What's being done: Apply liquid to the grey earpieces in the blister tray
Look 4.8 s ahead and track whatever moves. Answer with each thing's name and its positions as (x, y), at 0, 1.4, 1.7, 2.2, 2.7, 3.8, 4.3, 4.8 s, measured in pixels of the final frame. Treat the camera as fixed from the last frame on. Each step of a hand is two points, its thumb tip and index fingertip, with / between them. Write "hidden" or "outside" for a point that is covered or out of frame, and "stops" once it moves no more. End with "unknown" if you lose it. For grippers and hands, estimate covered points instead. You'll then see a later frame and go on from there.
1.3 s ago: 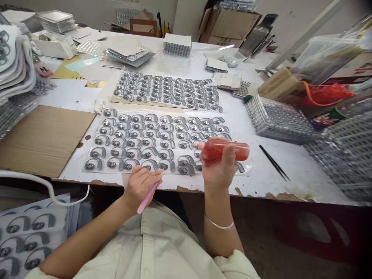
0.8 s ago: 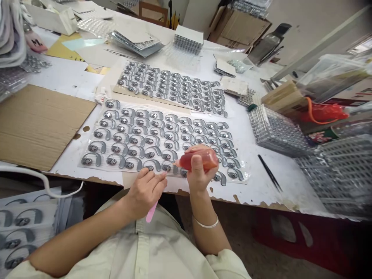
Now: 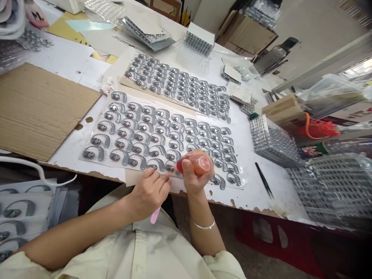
squeeze bottle of red liquid: (194, 164) (196, 165) (198, 166) (201, 167) (200, 169) (193, 198) (198, 194) (197, 192)
pink tweezers: (158, 208) (157, 208) (157, 208) (157, 209) (156, 207) (152, 198) stops
right hand: (184, 159)/(186, 161) (187, 160)/(191, 159) (187, 160)/(191, 163) (193, 161)/(195, 162) (192, 163)/(193, 166) (180, 190)/(196, 182) (187, 190)/(196, 183) (186, 185)/(194, 179)

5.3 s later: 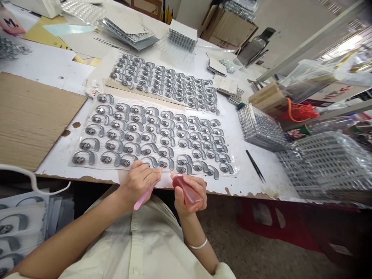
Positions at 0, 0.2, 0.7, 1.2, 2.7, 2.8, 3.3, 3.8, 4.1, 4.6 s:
squeeze bottle of red liquid: (187, 191) (187, 192) (195, 178) (195, 173) (194, 176) (193, 176) (193, 178) stops
pink tweezers: (145, 195) (145, 195) (145, 186) (143, 179) (143, 177) stops
right hand: (176, 186)/(185, 179) (177, 185)/(185, 179) (190, 172)/(189, 170) (193, 165)/(192, 168) (190, 169)/(188, 168) (189, 169)/(187, 167) (188, 172)/(187, 167) (187, 171)/(186, 167) stops

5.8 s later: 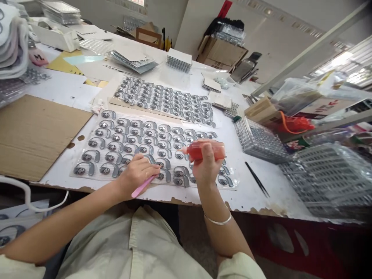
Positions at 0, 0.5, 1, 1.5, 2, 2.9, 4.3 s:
squeeze bottle of red liquid: (205, 151) (191, 164) (181, 163) stops
pink tweezers: (145, 184) (144, 193) stops
right hand: (206, 145)/(199, 146) (184, 160)/(186, 157) (173, 158)/(176, 157) (172, 158)/(175, 157) (173, 157)/(176, 157) (175, 157)/(177, 157) (178, 157)/(179, 158)

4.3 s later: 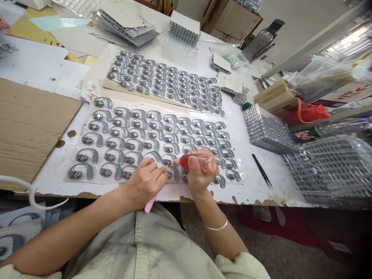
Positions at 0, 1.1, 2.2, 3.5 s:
squeeze bottle of red liquid: (197, 163) (200, 168) (198, 171) (200, 173)
pink tweezers: (152, 201) (152, 199) (151, 189) (150, 167)
left hand: (165, 174)/(165, 177) (165, 175)/(164, 179) (162, 171)/(166, 174) (162, 167)/(165, 168)
right hand: (190, 156)/(191, 157) (189, 160)/(191, 163) (187, 165)/(192, 163) (191, 167)/(193, 164)

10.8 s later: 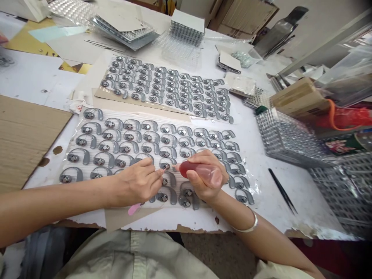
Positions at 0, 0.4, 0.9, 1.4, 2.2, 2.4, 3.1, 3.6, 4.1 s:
squeeze bottle of red liquid: (201, 172) (198, 172) (198, 174) (199, 175) (197, 182) (197, 183) (199, 177) stops
pink tweezers: (137, 205) (137, 206) (138, 205) (137, 202) (138, 197) (138, 198) (140, 187) stops
right hand: (187, 170)/(191, 163) (184, 168)/(189, 162) (183, 170)/(189, 164) (184, 172)/(188, 166) (181, 180)/(186, 171) (180, 181)/(185, 171) (184, 175)/(188, 168) stops

